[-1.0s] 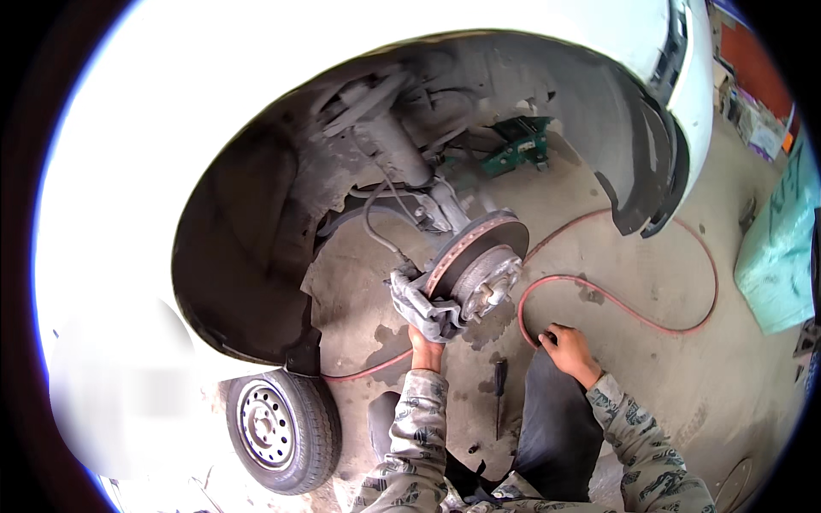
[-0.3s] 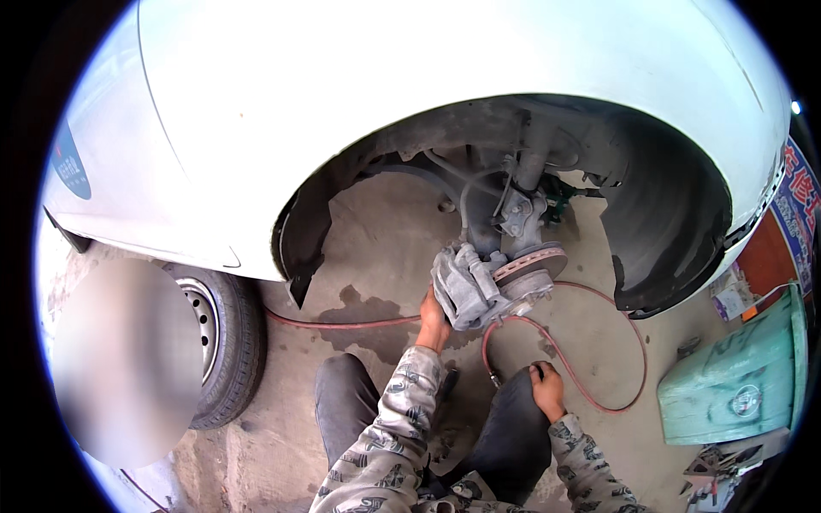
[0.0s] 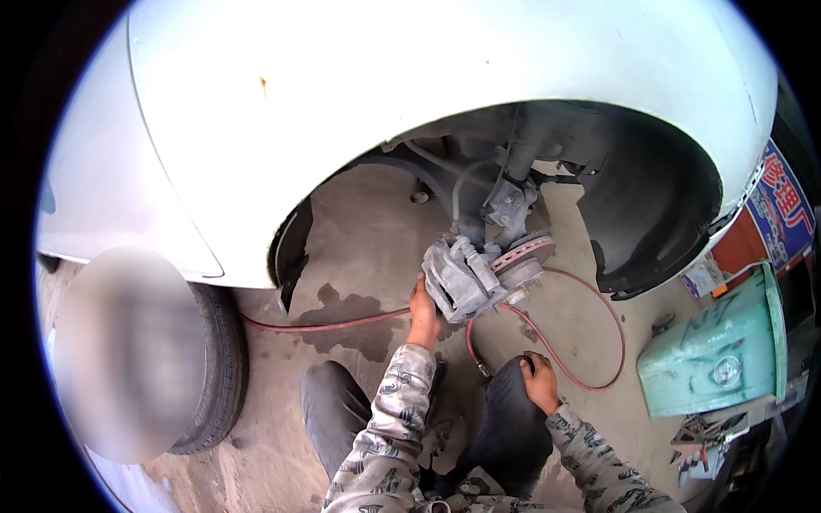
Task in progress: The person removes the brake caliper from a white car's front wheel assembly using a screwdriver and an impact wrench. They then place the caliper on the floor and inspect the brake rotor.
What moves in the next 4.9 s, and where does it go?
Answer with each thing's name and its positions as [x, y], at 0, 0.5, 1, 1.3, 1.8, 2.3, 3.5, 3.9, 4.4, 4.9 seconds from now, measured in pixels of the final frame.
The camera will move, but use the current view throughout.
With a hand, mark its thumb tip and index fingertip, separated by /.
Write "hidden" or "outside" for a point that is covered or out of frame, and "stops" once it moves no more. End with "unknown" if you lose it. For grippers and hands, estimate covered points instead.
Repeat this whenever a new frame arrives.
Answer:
brake rotor and caliper assembly: [485, 276] [485, 282] [493, 274] [488, 279] [489, 274] [469, 258] [464, 258] [453, 250] stops
left hand: [419, 274]/[433, 271] [393, 265]/[407, 262] [509, 287]/[494, 262] [505, 289]/[489, 263] [510, 260]/[505, 243] [482, 240]/[474, 233] [488, 236]/[474, 229] [475, 229]/[460, 212] [477, 223]/[461, 209] [475, 230]/[463, 217]
right hand: [523, 364]/[526, 355] [556, 434]/[567, 420] [586, 463]/[594, 454] [578, 454]/[585, 447] [572, 487]/[578, 484] outside [453, 476]/[456, 475] [455, 477]/[455, 484] [497, 406]/[503, 404] [484, 394]/[489, 385]

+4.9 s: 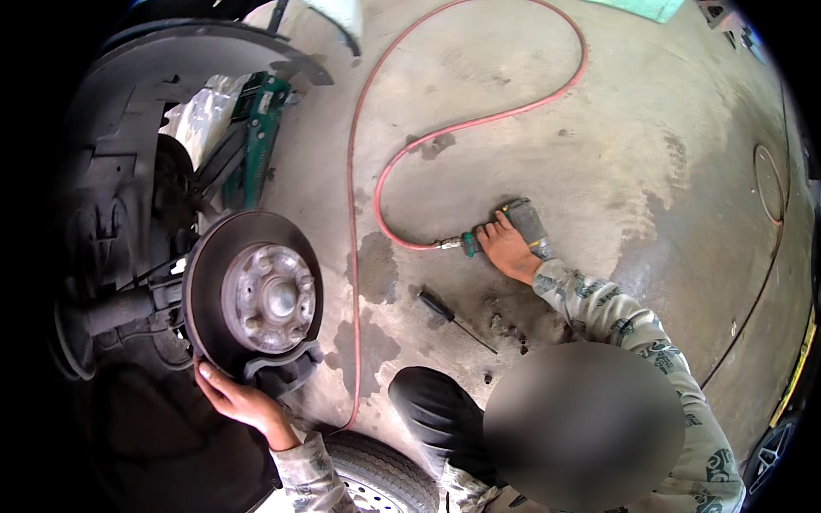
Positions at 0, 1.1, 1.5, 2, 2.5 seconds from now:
brake rotor and caliper assembly: [254, 301] [252, 303] [256, 299] [268, 249] [252, 312]
left hand: [201, 370]/[200, 352] [200, 377]/[198, 344] [200, 377]/[196, 351] [216, 380]/[205, 359] [208, 366]/[198, 352]
right hand: [491, 244]/[484, 229] [571, 329]/[579, 328] [564, 335]/[574, 331] [559, 337]/[561, 332] [567, 343]/[569, 342]

